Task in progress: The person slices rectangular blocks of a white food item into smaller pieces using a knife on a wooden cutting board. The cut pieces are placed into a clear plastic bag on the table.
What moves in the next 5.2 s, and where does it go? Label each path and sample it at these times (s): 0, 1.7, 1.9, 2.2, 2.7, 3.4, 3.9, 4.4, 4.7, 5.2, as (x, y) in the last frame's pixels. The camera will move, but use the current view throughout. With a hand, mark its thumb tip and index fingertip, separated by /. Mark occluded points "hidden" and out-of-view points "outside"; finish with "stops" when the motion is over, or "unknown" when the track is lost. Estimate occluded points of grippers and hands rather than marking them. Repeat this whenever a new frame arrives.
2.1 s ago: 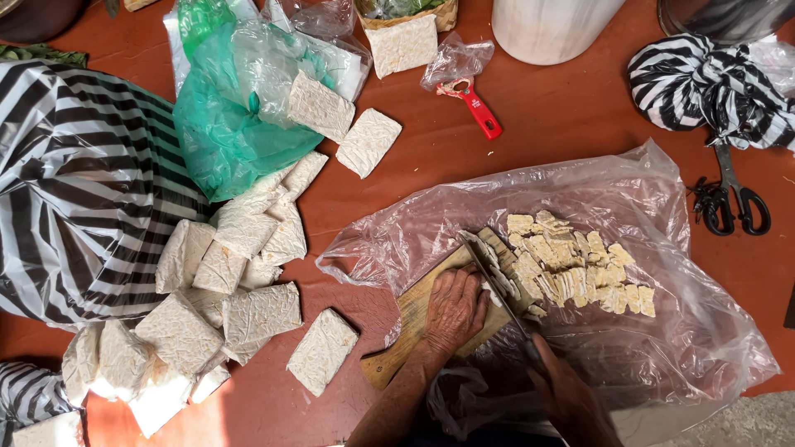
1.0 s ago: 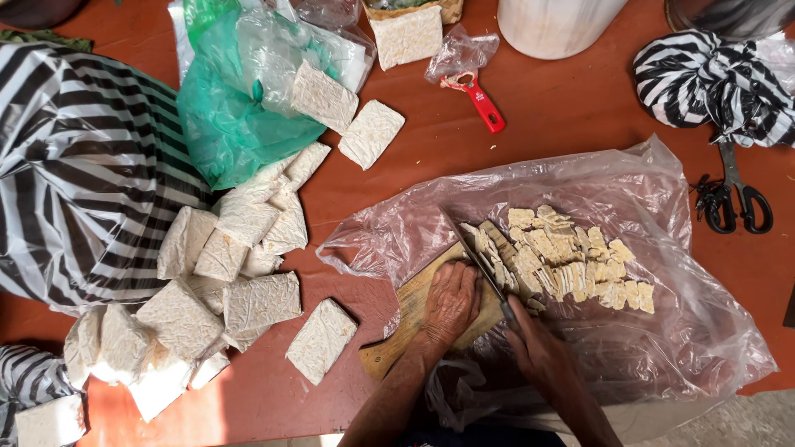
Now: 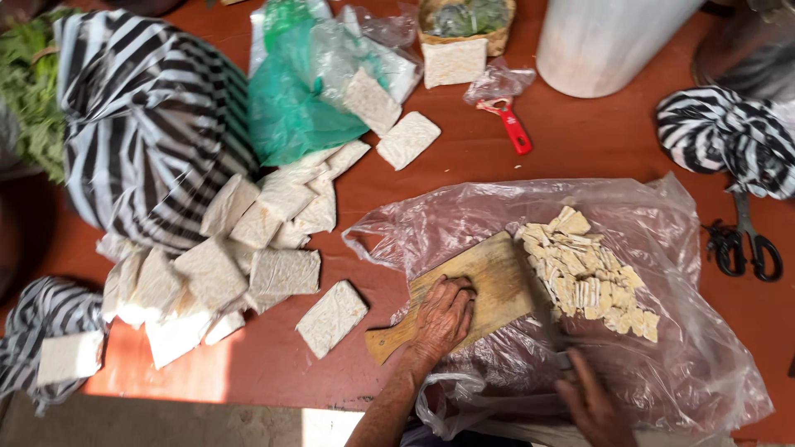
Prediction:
kitchen knife: (542, 304) hidden hidden (499, 314) (532, 313) (533, 302) (535, 310) (540, 309) (539, 317) (544, 310)
white tempeh block: (371, 102) (412, 114) (439, 142) (442, 151) (486, 223) (499, 267) (494, 266) (493, 263) (494, 266) (501, 267)
white tempeh block: (407, 140) (407, 140) (407, 140) (424, 165) (477, 269) (478, 299) (476, 297) (474, 294) (482, 303) (484, 282)
small clear plastic wrapper: hidden hidden hidden hidden hidden (443, 231) (470, 215) (412, 116) (410, 161) (410, 161)
left hand: (471, 305)/(473, 294) (403, 141)/(399, 130) (419, 150)/(414, 145) (431, 165)/(418, 162) (464, 238)/(454, 218) (424, 248)/(412, 217) (460, 262)/(452, 243) (422, 167)/(388, 145) (478, 285)/(463, 268) (496, 295)/(468, 271)

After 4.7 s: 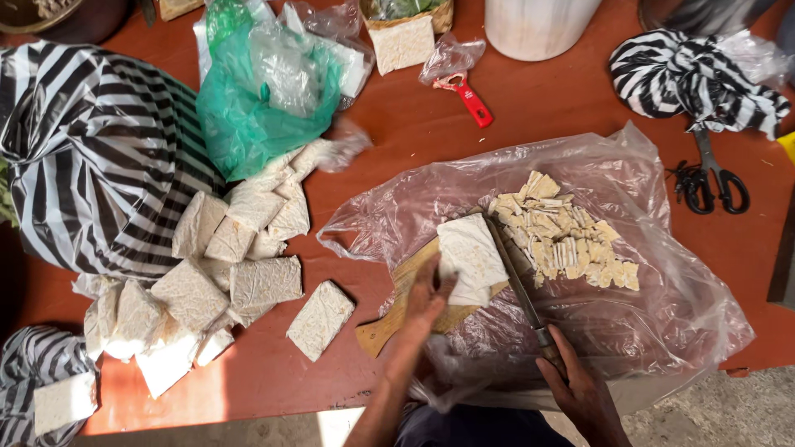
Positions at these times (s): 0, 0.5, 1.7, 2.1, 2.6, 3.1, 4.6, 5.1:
kitchen knife: (523, 294) (528, 286) (516, 278) (504, 303) (491, 289) (500, 295) (529, 312) (519, 292)
white tempeh block: (466, 288) (464, 267) hidden hidden hidden hidden hidden hidden
left hand: (459, 272)/(443, 256) (477, 278)/(448, 258) (466, 291)/(440, 269) (476, 206)/(469, 175) (498, 204)/(493, 186) (475, 179)/(477, 175) (481, 291)/(483, 245) (479, 285)/(483, 243)
right hand: (541, 360)/(554, 325) (552, 357)/(566, 321) (548, 344)/(555, 302) (528, 353)/(534, 312) (522, 350)/(524, 310) (536, 367)/(541, 326) (552, 383)/(561, 338) (541, 351)/(547, 312)

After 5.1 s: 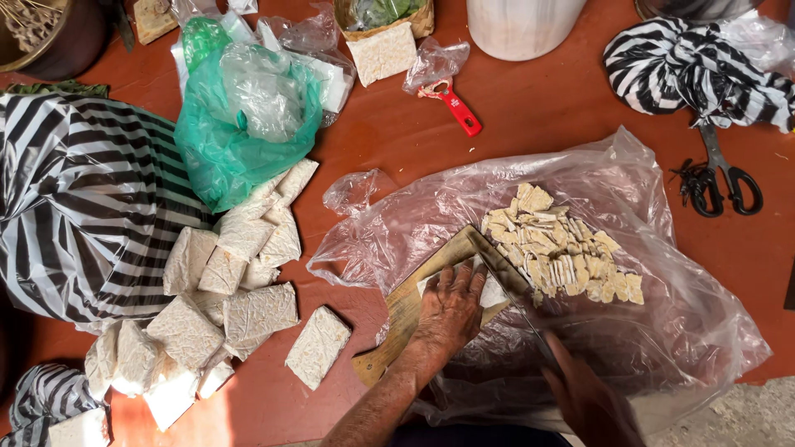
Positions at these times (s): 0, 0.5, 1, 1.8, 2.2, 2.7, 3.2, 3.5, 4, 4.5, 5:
kitchen knife: (522, 310) (521, 311) (510, 293) (489, 272) (523, 321) (513, 306) (512, 304) (483, 277) (486, 285) (485, 286) (504, 281)
left hand: (477, 306)/(479, 263) (479, 308)/(479, 264) (477, 306)/(475, 264) (478, 308)/(471, 266) (476, 305)/(471, 269) (471, 305)/(467, 270) (471, 305)/(466, 272) (472, 304)/(466, 271) (472, 302)/(465, 271) (473, 303)/(463, 274) (467, 315)/(464, 264)
right hand: (546, 373)/(552, 332) (550, 376)/(555, 333) (541, 366)/(544, 321) (518, 335)/(520, 293) (567, 391)/(565, 343) (549, 375)/(549, 329) (543, 371)/(543, 325) (520, 348)/(520, 308) (520, 348)/(520, 308) (518, 353)/(519, 313) (535, 345)/(538, 307)

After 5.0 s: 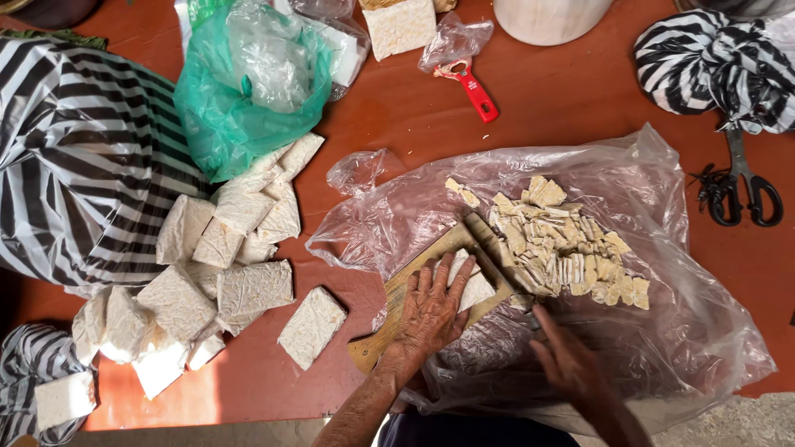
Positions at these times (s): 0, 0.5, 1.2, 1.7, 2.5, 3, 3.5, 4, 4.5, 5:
kitchen knife: (509, 276) (505, 275) (506, 268) (521, 296) (522, 309) (516, 302) (515, 304) (502, 291) (487, 265) (494, 278)
left hand: (469, 307)/(470, 256) (468, 307)/(463, 252) (492, 298)/(477, 244) (475, 298)/(476, 259) (476, 301)/(478, 263) (477, 298)/(475, 263) (476, 300)/(474, 263) (476, 302)/(474, 264) (474, 305)/(470, 263) (469, 302)/(468, 266)
right hand: (535, 343)/(543, 305) (532, 341)/(541, 303) (531, 334)/(540, 294) (546, 366)/(554, 322) (559, 384)/(563, 336) (550, 375)/(555, 328) (548, 372)/(552, 327) (541, 364)/(545, 320) (516, 328)/(520, 288) (531, 359)/(532, 315)

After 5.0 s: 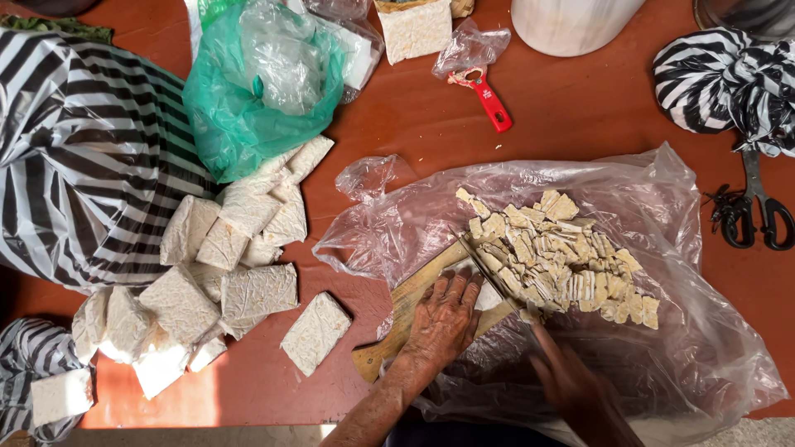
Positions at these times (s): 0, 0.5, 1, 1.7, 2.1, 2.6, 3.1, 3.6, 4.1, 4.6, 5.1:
kitchen knife: (501, 286) (503, 295) (513, 316) (478, 276) (516, 321) (495, 285) (486, 282) (490, 289) (500, 304) (511, 323) (523, 272)
white tempeh block: (478, 286) (478, 285) (475, 286) (476, 288) (475, 288) (473, 287) (474, 290) (474, 291) (473, 291) (472, 292) (463, 293)
left hand: (477, 311)/(476, 274) (476, 311)/(474, 277) (476, 309)/(472, 276) (475, 307)/(469, 277) (478, 308)/(468, 279) (474, 314)/(469, 277) (473, 312)/(470, 280) (473, 312)/(471, 281) (474, 311)/(470, 282) (476, 311)/(470, 285) (467, 315)/(461, 285)
right hand: (536, 368)/(538, 324) (531, 364)/(533, 320) (539, 380)/(540, 332) (514, 344)/(515, 305) (552, 394)/(554, 345) (525, 353)/(531, 309) (519, 353)/(524, 313) (523, 364)/(523, 320) (530, 376)/(532, 330) (542, 392)/(545, 343) (551, 350)/(560, 311)

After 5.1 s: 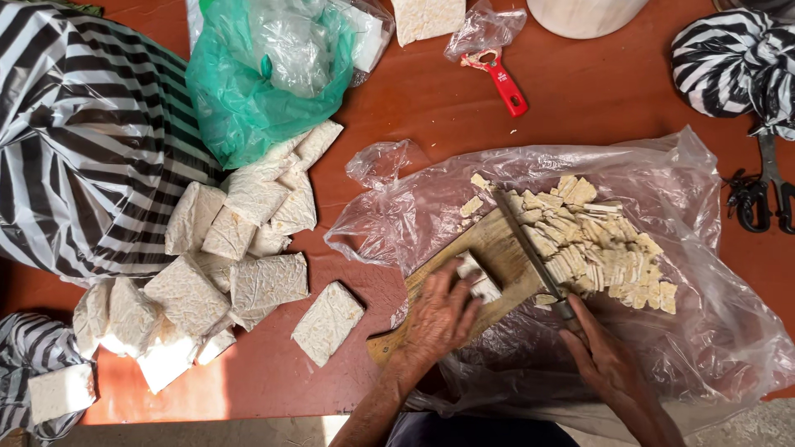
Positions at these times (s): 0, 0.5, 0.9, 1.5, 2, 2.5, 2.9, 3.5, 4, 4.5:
kitchen knife: (534, 257) (521, 318) (511, 300) (518, 313) (522, 319) (515, 309) (486, 272) (511, 307) (516, 268) (504, 269)
white tempeh block: (476, 278) (478, 277) (478, 279) (479, 281) (479, 281) (479, 283) (477, 281) (477, 282) (492, 273) (487, 274)
left hand: (480, 301)/(473, 270) (477, 290)/(476, 270) (478, 291)/(478, 271) (478, 291)/(477, 271) (478, 290)/(475, 271) (478, 290)/(472, 272) (476, 288)/(472, 274) (475, 287)/(472, 274) (491, 272)/(487, 259) (484, 276)/(481, 260)
right hand: (562, 335)/(571, 296) (566, 395)/(567, 347) (543, 368)/(546, 323) (547, 380)/(551, 332) (556, 390)/(558, 341) (554, 387)/(558, 338) (519, 343)/(523, 301) (539, 376)/(542, 329) (551, 345)/(560, 303) (536, 333)/(540, 293)

